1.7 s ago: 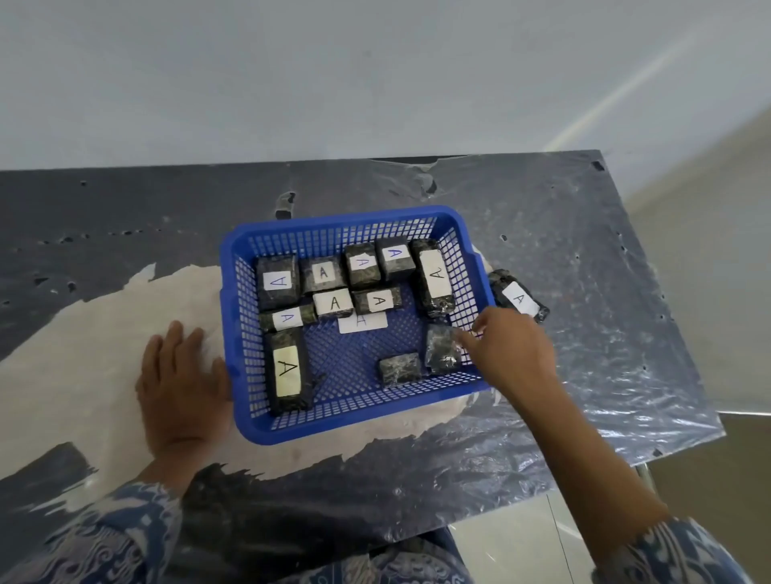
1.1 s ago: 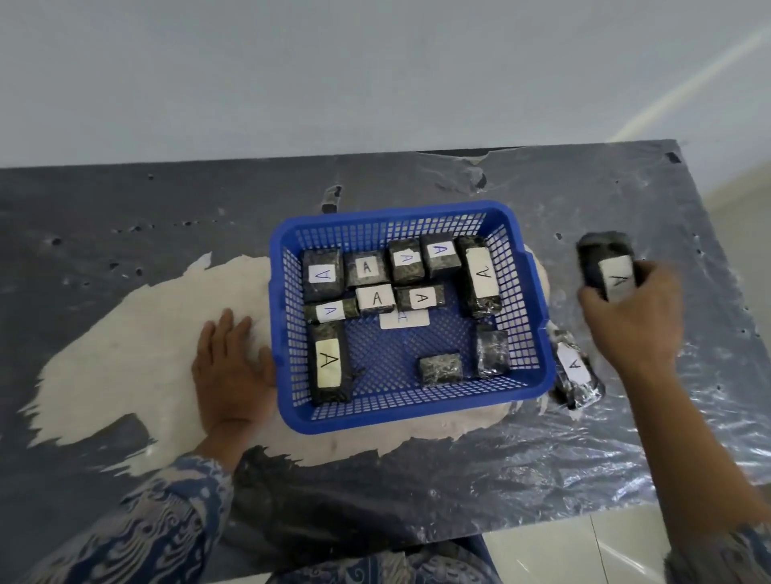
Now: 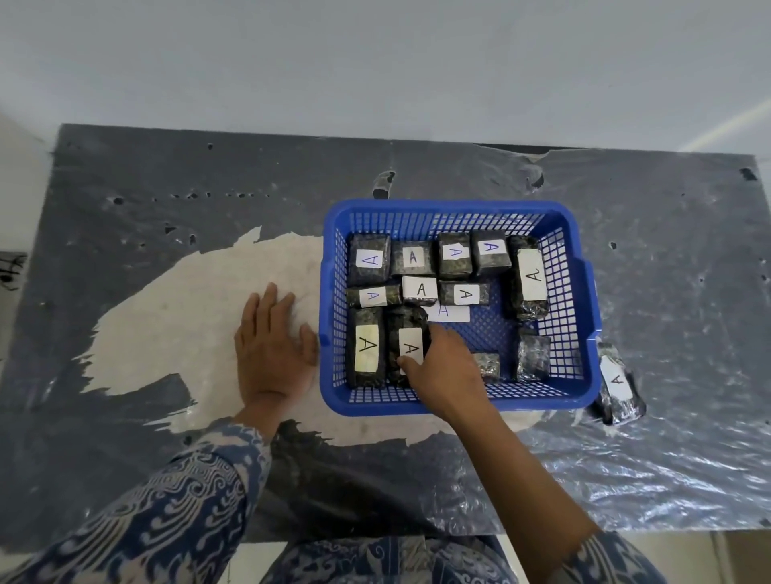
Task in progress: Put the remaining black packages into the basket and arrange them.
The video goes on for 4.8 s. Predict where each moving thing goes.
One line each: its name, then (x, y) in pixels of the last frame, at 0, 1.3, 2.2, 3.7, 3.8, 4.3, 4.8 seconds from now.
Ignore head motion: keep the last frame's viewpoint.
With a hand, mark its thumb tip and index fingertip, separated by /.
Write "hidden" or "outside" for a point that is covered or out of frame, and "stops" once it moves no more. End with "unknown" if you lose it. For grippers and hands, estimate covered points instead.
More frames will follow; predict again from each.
long shiny black package labeled A: (617, 384) (557, 333) (448, 340) stops
small black package labeled A: (484, 366) (484, 366) hidden (619, 317) (582, 324) (513, 326) (492, 319)
right hand: (400, 353)/(427, 329) (546, 328)/(556, 325) (431, 341)/(476, 327) (613, 289)/(594, 293) (588, 303)/(562, 307) (495, 325)/(513, 328) (495, 310)/(509, 303)

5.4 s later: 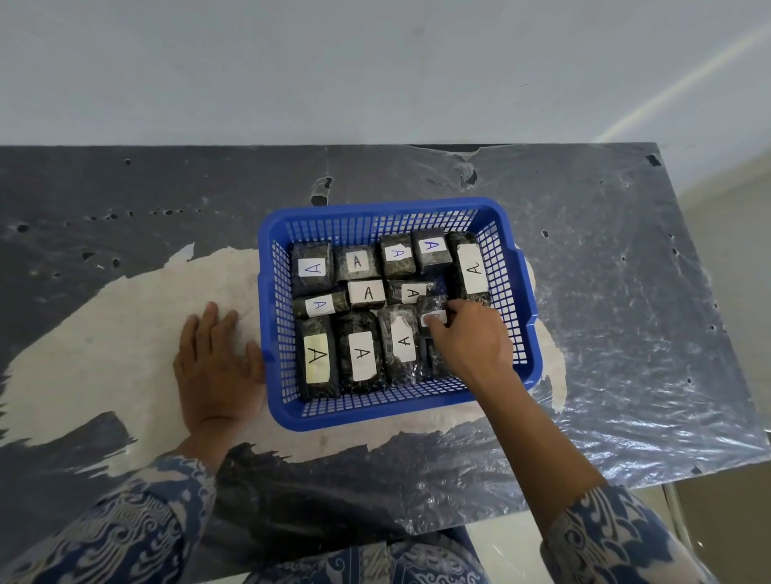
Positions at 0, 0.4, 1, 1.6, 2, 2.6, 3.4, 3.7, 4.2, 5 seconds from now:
small black package labeled A: (434, 314) (434, 314) (438, 313) (437, 292) (433, 318) stops
small square black package labeled A: (440, 362) (440, 362) (440, 362) (440, 362) (440, 362) (440, 362) (463, 365) (471, 362) (461, 356) (449, 352)
right hand: (431, 310)/(448, 303) (422, 316)/(452, 312) (469, 284)/(461, 284) (428, 304)/(438, 271) (449, 321)/(426, 293) (479, 316)/(474, 316) (452, 351)/(457, 334) (464, 369)/(469, 362) (448, 351)/(464, 333) (432, 363)/(457, 331)

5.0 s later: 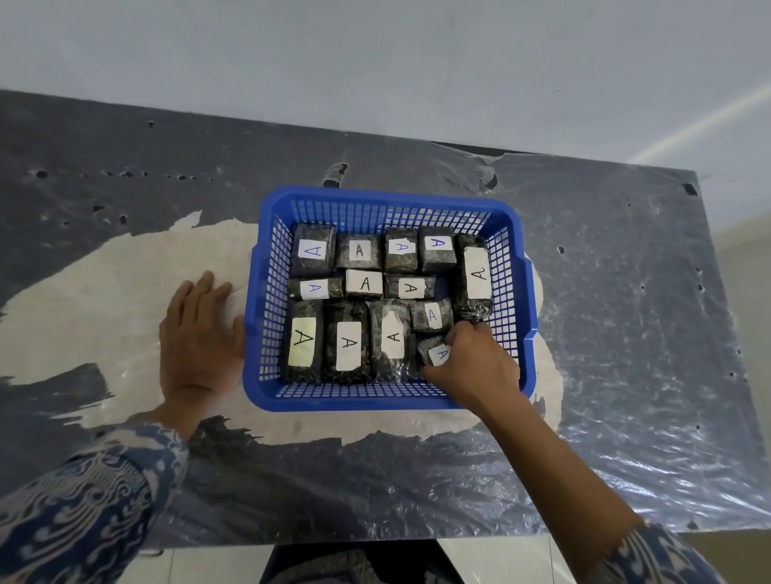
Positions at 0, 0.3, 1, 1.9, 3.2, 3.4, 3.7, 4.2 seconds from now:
right hand: (420, 365)/(452, 336) (436, 372)/(447, 339) (433, 312)/(440, 283) (487, 355)/(483, 347) (493, 360)/(495, 349) (497, 355)/(500, 358) (497, 366)/(497, 365) (435, 326)/(439, 294)

